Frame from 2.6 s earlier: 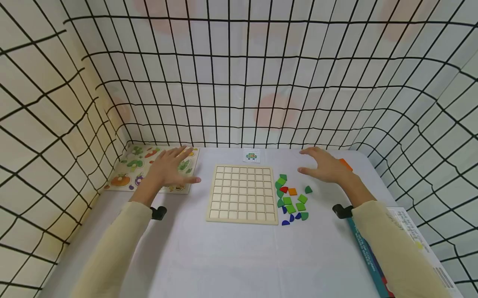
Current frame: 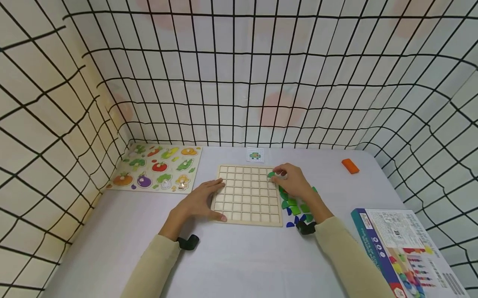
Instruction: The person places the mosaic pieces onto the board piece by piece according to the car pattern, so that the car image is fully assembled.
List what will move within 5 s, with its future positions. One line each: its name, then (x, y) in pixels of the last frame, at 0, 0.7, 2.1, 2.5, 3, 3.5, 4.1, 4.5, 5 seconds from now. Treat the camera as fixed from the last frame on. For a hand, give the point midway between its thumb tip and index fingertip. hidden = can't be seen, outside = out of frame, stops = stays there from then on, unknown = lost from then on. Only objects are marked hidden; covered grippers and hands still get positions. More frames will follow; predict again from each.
dark green quarter-circle tile: (271, 175) (247, 178) (238, 184) stops
right hand: (275, 175) (251, 178) (244, 180) (261, 178) (287, 178) (290, 181) stops

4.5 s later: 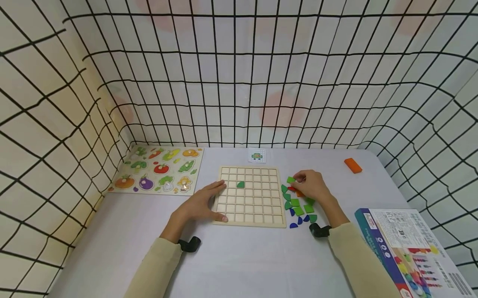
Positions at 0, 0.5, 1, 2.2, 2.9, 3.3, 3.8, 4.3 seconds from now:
light green square tile: (291, 180) (289, 178) (279, 178) (250, 183) stops
right hand: (295, 181) (294, 179) (284, 180) (255, 183) (253, 185) (259, 181) (279, 181) (288, 186)

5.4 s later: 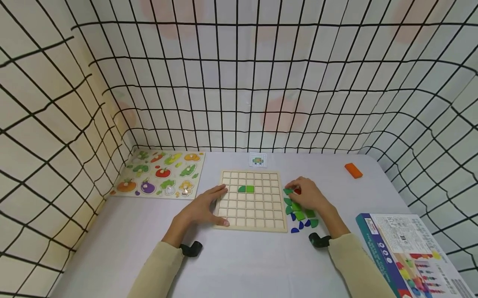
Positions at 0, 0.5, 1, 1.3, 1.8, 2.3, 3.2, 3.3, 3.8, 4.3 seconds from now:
dark green quarter-circle tile: (288, 191) (285, 189) (270, 188) (263, 186) (259, 189) stops
right hand: (291, 191) (288, 189) (273, 188) (266, 187) (262, 188) (260, 189) (280, 186) (284, 187) (292, 195) (291, 193)

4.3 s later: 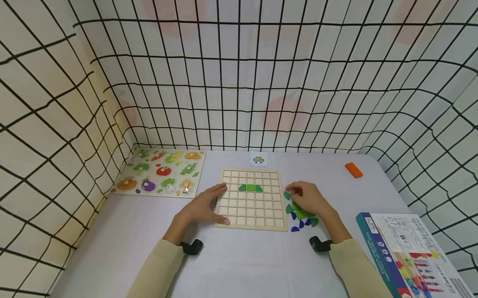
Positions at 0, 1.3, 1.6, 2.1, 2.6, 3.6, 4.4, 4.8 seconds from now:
dark green quarter-circle tile: (287, 195) (279, 190) (267, 188) (248, 187) (236, 192) (233, 194) stops
right hand: (292, 192) (283, 191) (271, 189) (253, 189) (240, 192) (238, 194) (270, 189) (290, 191)

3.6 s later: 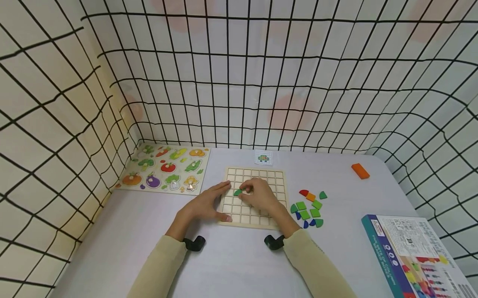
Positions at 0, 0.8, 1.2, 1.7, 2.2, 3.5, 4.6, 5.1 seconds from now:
light green square tile: (301, 205) (301, 205) (301, 205) (300, 206) (300, 203) (273, 191) (246, 193) (246, 193)
right hand: (242, 193) (275, 188) (295, 191) (304, 202) (305, 202) (279, 192) (252, 193) (252, 194)

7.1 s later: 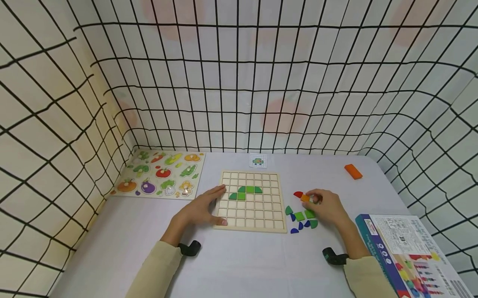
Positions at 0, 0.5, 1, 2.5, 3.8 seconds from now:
orange square tile: (305, 199) (305, 198) (291, 191) (251, 196) (250, 197)
right hand: (307, 199) (309, 199) (296, 192) (254, 197) (290, 192)

